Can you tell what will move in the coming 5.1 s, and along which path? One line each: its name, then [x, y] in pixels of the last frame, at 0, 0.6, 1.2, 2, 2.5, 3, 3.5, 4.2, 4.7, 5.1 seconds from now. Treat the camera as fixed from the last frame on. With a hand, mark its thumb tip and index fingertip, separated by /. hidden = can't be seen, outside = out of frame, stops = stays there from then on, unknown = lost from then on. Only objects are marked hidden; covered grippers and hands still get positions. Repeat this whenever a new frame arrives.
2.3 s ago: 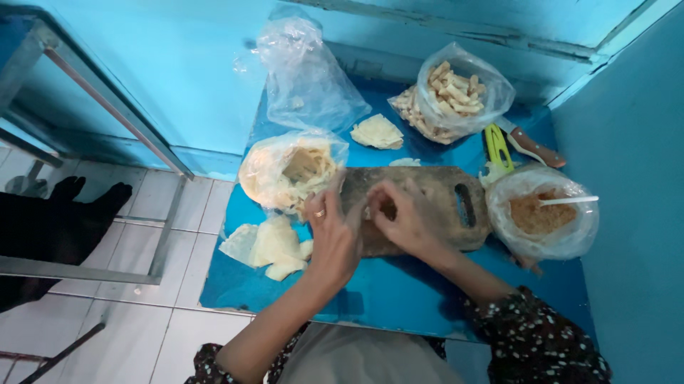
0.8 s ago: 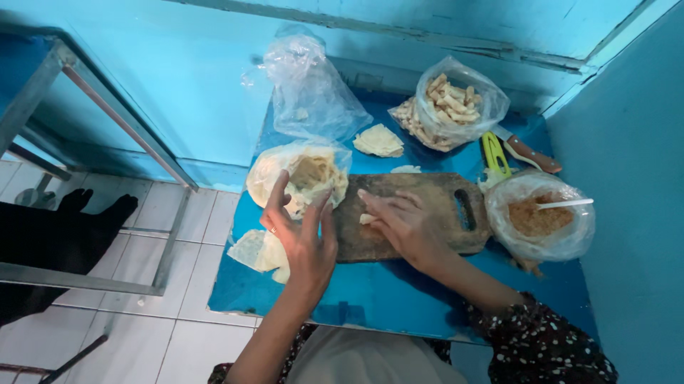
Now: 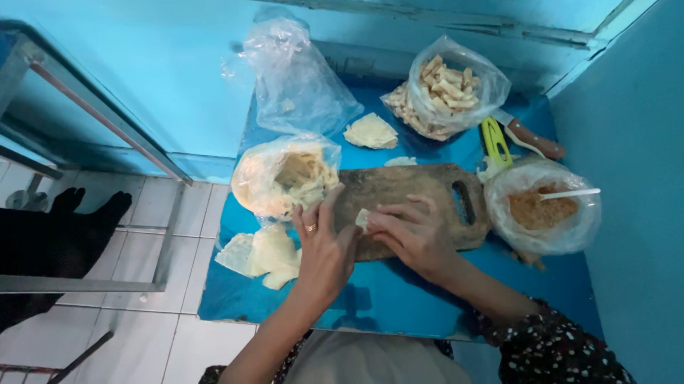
small rolled pastry wrapper: [363, 220] [366, 216] [362, 214] [366, 215] [360, 207] [355, 204] [364, 220] [363, 233] [342, 235] [274, 238]
left hand: [356, 238]/[353, 231] [353, 232]/[359, 218] [356, 224]/[358, 211] [351, 219]/[350, 209] [324, 207]/[331, 185] [330, 205]/[333, 188] [364, 229]/[362, 211] [363, 246]/[358, 226] [343, 244]/[337, 234] [271, 246]/[262, 236]
right hand: [376, 237]/[373, 223] [366, 226]/[363, 201] [366, 220]/[362, 201] [370, 223]/[367, 185] [362, 198]/[353, 174] [363, 201]/[352, 179] [371, 212]/[364, 174] [378, 244]/[379, 193] [379, 231]/[378, 192] [362, 186]/[325, 179]

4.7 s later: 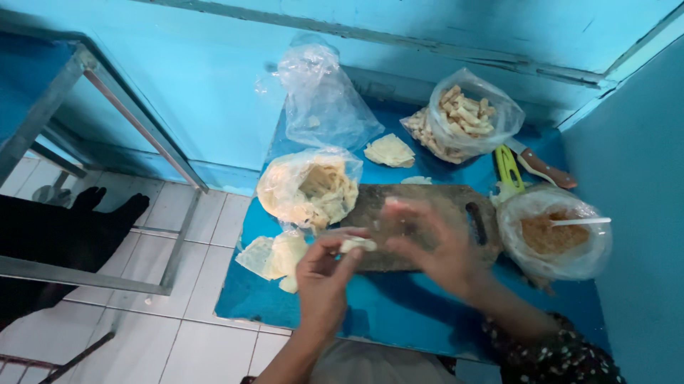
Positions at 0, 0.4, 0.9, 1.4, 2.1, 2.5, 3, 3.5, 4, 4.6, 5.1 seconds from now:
small rolled pastry wrapper: [358, 245] [292, 244] [322, 247] [350, 258] [372, 263] [374, 263] [430, 169] hidden hidden hidden hidden
small stack of cut pastry wrappers: [390, 151] [390, 151] [390, 151] [390, 151] [390, 151] [390, 151] [390, 151] [390, 151] [391, 152] [379, 231] [361, 286]
wooden cutting board: [423, 227] [423, 227] [423, 227] [423, 227] [423, 227] [423, 227] [423, 227] [423, 227] [423, 227] [423, 227] [422, 204]
left hand: [358, 254]/[353, 243] [289, 251]/[281, 241] [324, 254]/[316, 241] [348, 267]/[344, 252] [380, 273]/[376, 261] [368, 269]/[364, 252] [345, 263]/[331, 233] [278, 259]/[253, 241] [281, 260]/[252, 235] [360, 282]/[351, 251] [344, 227]/[352, 217]
right hand: [394, 244]/[396, 206] [379, 201]/[345, 192] [377, 218]/[339, 216] [355, 244]/[345, 228] [394, 267]/[395, 260] [382, 273]/[386, 250] [448, 161]/[451, 151] [426, 127]/[434, 104] [393, 149]/[384, 112] [385, 241]/[388, 217] [367, 294]/[376, 276]

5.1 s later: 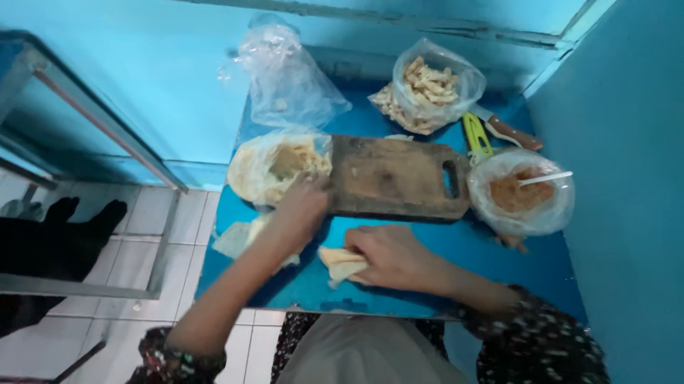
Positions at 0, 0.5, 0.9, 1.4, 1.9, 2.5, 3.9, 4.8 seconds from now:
small stack of cut pastry wrappers: [342, 263] [380, 233] [238, 242] [365, 227] [443, 241] [481, 251] [514, 245] [505, 267]
loose pile of pastry wrapper sheets: [248, 237] [268, 241] [285, 296] [340, 291] [271, 278] [323, 253] [305, 231] [303, 224]
left hand: [322, 209]/[329, 198] [287, 247]/[249, 224] [297, 302]/[277, 291] [338, 303]/[338, 281] [277, 286]/[262, 278] [308, 263]/[317, 241] [271, 214]/[284, 197] [445, 220]/[446, 185]
right hand: [349, 270]/[356, 252] [391, 236]/[383, 216] [255, 236]/[233, 241] [383, 232]/[370, 229] [454, 249]/[446, 244] [469, 259]/[481, 248] [528, 250]/[532, 231] [516, 278]/[520, 256]

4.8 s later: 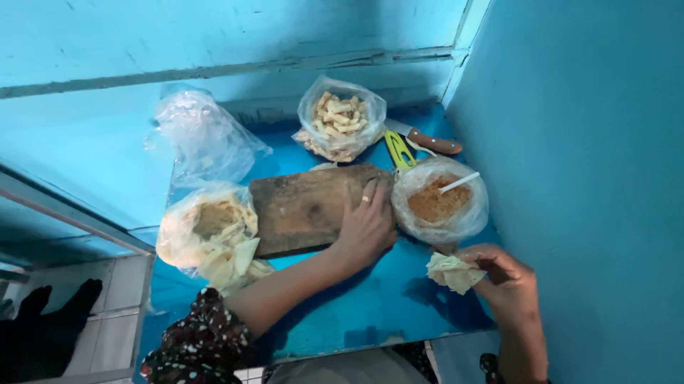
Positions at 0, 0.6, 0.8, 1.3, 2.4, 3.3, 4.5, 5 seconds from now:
small stack of cut pastry wrappers: [455, 272] [309, 317] [328, 234] hidden [335, 252] hidden [289, 219] [301, 201]
wooden cutting board: [322, 209] [304, 149] [264, 151] [245, 140] [315, 194] [315, 200] [313, 220] [327, 222]
left hand: [393, 237]/[387, 203] [318, 197]/[303, 171] [285, 194]/[273, 167] [273, 189]/[259, 163] [380, 228]/[363, 200] [377, 240]/[361, 212] [278, 199]/[279, 178] [288, 197]/[287, 185]
right hand: [470, 280]/[467, 258] [354, 320]/[339, 296] [348, 235]/[357, 222] [297, 173]/[288, 162] [381, 248]/[367, 239] [391, 191]/[393, 174] [336, 206]/[332, 188] [349, 192]/[342, 163]

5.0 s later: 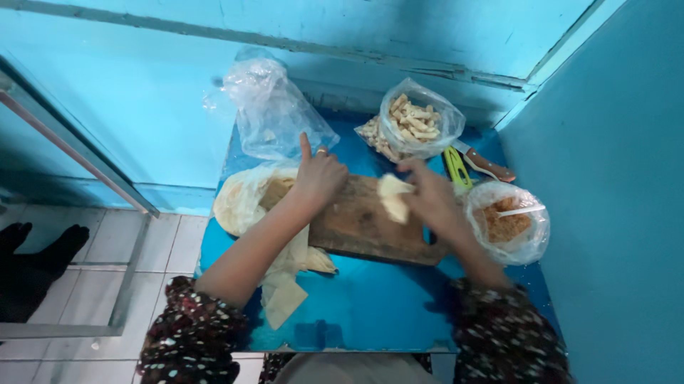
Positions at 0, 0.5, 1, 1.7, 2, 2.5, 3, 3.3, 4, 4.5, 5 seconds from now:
small stack of cut pastry wrappers: [394, 197] [275, 288] [264, 291] hidden hidden hidden [315, 268] [315, 268] [300, 276] [290, 281] [341, 235]
loose pile of pastry wrapper sheets: [291, 277] [291, 277] [296, 297] [266, 288] stops
wooden cutting board: [369, 220] [381, 216] [381, 216] [381, 216] [381, 216] [379, 221] [380, 226] [385, 243] stops
thin triangular pastry wrapper: hidden hidden hidden [360, 269] [370, 239] [362, 219] [354, 218] [356, 241] [361, 244] [363, 250] [363, 250]
left hand: [336, 187]/[336, 175] [249, 272]/[246, 260] [321, 349]/[289, 316] [328, 283]/[316, 246] [351, 238]/[352, 211] [329, 270]/[331, 258] [356, 287]/[344, 261] [376, 315]/[362, 291] [350, 294]/[339, 266] [253, 312]/[253, 295] [280, 286]/[267, 271]
right hand: [401, 195]/[401, 166] [331, 303]/[313, 289] [337, 298]/[330, 287] [377, 243]/[371, 231] [388, 218]/[375, 207] [355, 211]/[338, 183] [373, 230]/[363, 205] [372, 255]/[365, 234] [367, 235]/[359, 221] [319, 322]/[302, 315] [367, 234]/[362, 224]

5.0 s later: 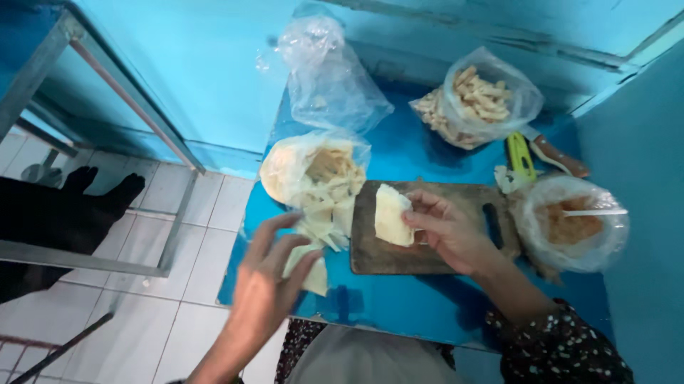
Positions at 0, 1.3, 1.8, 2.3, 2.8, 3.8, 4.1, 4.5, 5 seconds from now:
small stack of cut pastry wrappers: [393, 217] [374, 241] [381, 238] [363, 245] [353, 247] [285, 245] [295, 247] [283, 255] [281, 264]
thin triangular pastry wrapper: [406, 231] [406, 231] [406, 231] [406, 231] [406, 231] [406, 231] [406, 231] [394, 227] [402, 208]
thin triangular pastry wrapper: hidden hidden hidden hidden [398, 225] [409, 247] stops
left hand: [318, 258]/[306, 241] [351, 239]/[374, 219] [361, 242]/[379, 216] [382, 242]/[372, 209] [365, 239]/[361, 208] [293, 260]/[287, 232] [302, 265]/[296, 235] [293, 271]/[288, 241] [290, 275]/[286, 245]
right hand: [410, 216]/[405, 206] [382, 255]/[390, 237] [395, 231]/[399, 211] [395, 235]/[397, 212] [414, 226]/[413, 198] [427, 243]/[431, 227] [430, 241]/[431, 221] [408, 212]/[399, 197] [411, 191]/[402, 169]

